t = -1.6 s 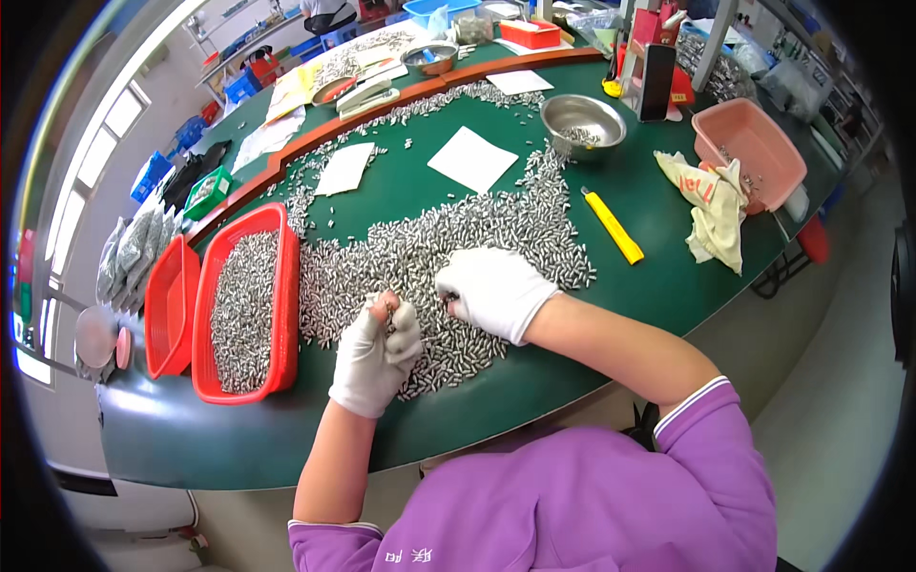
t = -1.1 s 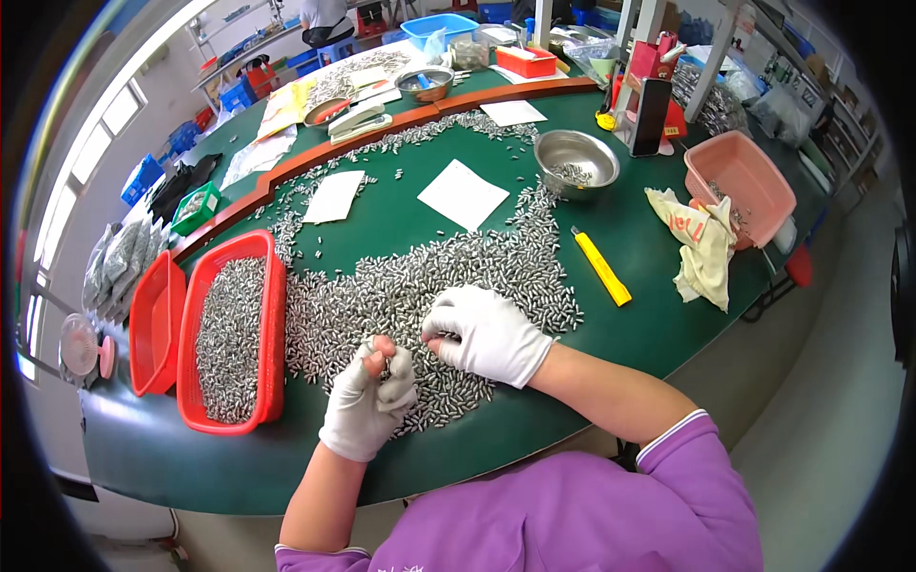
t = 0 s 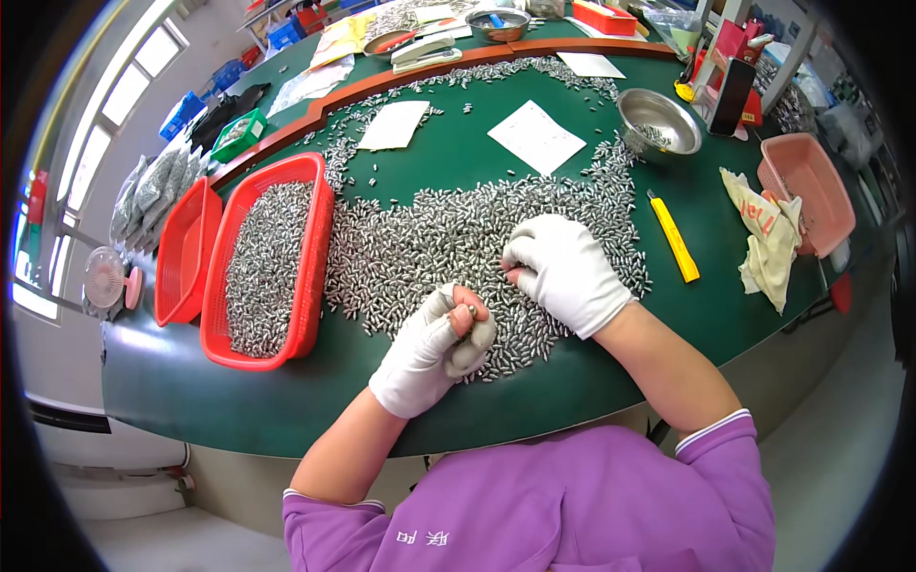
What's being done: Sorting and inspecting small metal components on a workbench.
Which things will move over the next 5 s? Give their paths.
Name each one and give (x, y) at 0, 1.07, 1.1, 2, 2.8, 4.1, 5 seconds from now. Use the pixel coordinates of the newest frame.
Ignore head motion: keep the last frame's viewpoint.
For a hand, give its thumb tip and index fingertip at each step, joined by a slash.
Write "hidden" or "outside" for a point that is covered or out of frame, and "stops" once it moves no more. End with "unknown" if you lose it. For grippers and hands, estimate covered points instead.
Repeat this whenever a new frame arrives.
right hand: (512, 274)/(515, 262) (489, 306)/(491, 284) (492, 297)/(496, 277) (487, 314)/(488, 293) (484, 314)/(479, 293) (491, 292)/(494, 279) (504, 284)/(507, 270)

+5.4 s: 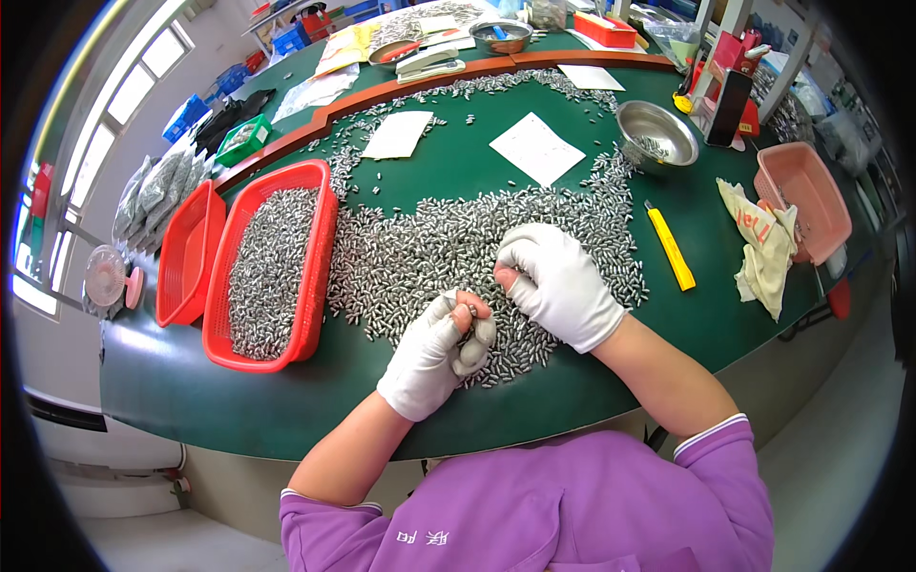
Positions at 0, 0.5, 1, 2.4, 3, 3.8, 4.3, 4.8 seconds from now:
left hand: (462, 304)/(479, 310) (470, 313)/(483, 310) (474, 316)/(486, 314) (477, 323)/(468, 316) (465, 309)/(470, 306) (453, 305)/(458, 305) (470, 317)/(477, 306) (482, 319)/(487, 316)
right hand: (500, 279)/(506, 268) (487, 300)/(485, 293) (486, 314)/(482, 299) (490, 318)/(506, 307) (564, 193)/(566, 179) (510, 295)/(511, 283) (497, 297)/(506, 281) (490, 319)/(488, 296)

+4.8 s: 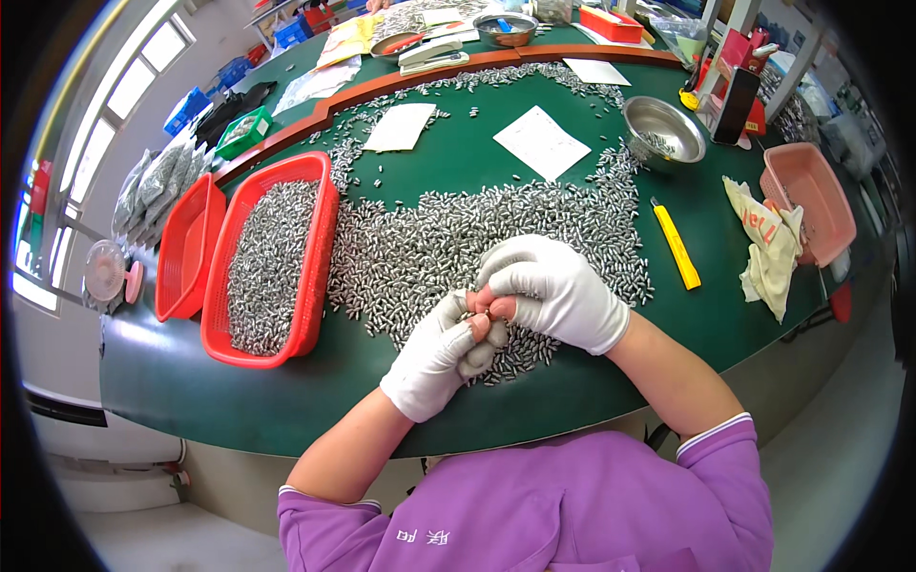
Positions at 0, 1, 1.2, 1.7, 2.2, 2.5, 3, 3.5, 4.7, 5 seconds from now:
yellow utility knife: (677, 245) (677, 245) (677, 245) (677, 245) (672, 237) (674, 270) (571, 427) (556, 419) (693, 249) (688, 255)
handful of small metal parts: (469, 317) (467, 308) (367, 261) hidden hidden hidden hidden hidden hidden hidden
left hand: (483, 316)/(489, 313) (459, 299)/(467, 300) (349, 249)/(361, 251) (257, 260)/(250, 261) (466, 381)/(463, 380) (493, 397)/(492, 392) (491, 401)/(489, 400) (488, 404)/(483, 405) (451, 326)/(443, 316) (444, 285)/(443, 273)
right hand: (492, 316)/(491, 292) (504, 267)/(501, 253) (509, 259)/(504, 246) (551, 218)/(550, 202) (677, 261)/(688, 246) (685, 303)/(676, 290) (584, 449)/(573, 407) (585, 447)/(559, 409) (698, 293)/(691, 249) (638, 265)/(636, 236)

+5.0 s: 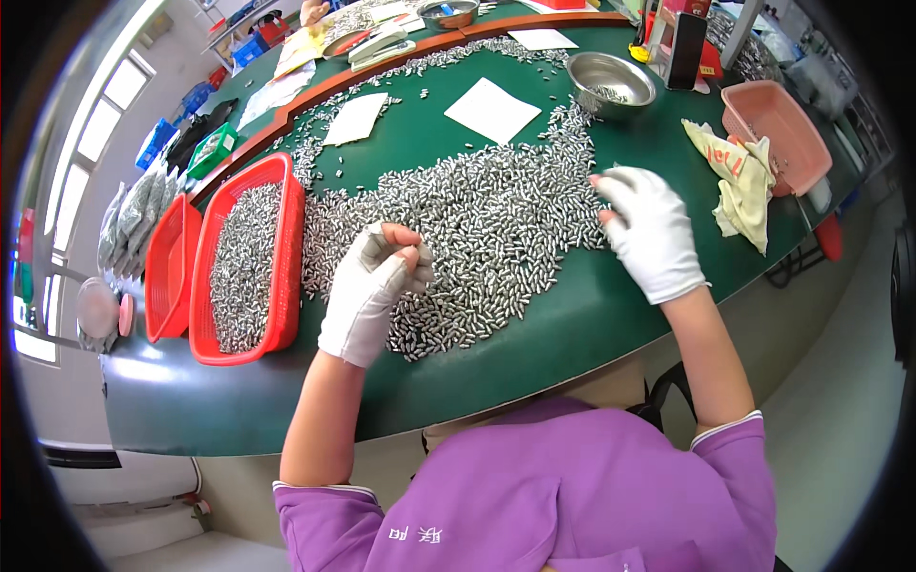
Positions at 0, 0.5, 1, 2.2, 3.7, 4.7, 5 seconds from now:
handful of small metal parts: hidden hidden (415, 261) (431, 260) (428, 258) (427, 269) (433, 263)
left hand: (411, 252)/(409, 241) (408, 253)/(416, 248) (409, 259)/(426, 250) (426, 255)/(438, 261) (421, 254)/(432, 255) (431, 265)/(448, 257) (429, 261)/(439, 262)
right hand: (608, 212)/(600, 182) (472, 213)/(472, 207) (454, 243)/(446, 225) (473, 234)/(468, 222) (452, 245)/(438, 237) (441, 269)/(427, 254) (461, 235)/(442, 207)

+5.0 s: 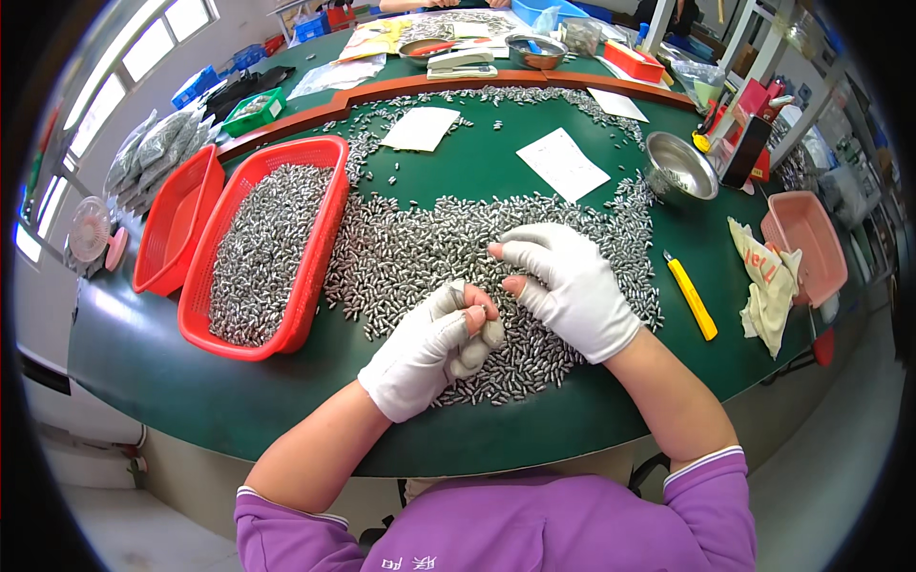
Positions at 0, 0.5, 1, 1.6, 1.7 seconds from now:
right hand: (511, 286)/(500, 252) (509, 282)/(511, 272) (491, 321)/(481, 301) (508, 286)/(514, 274) (507, 284)/(513, 271)

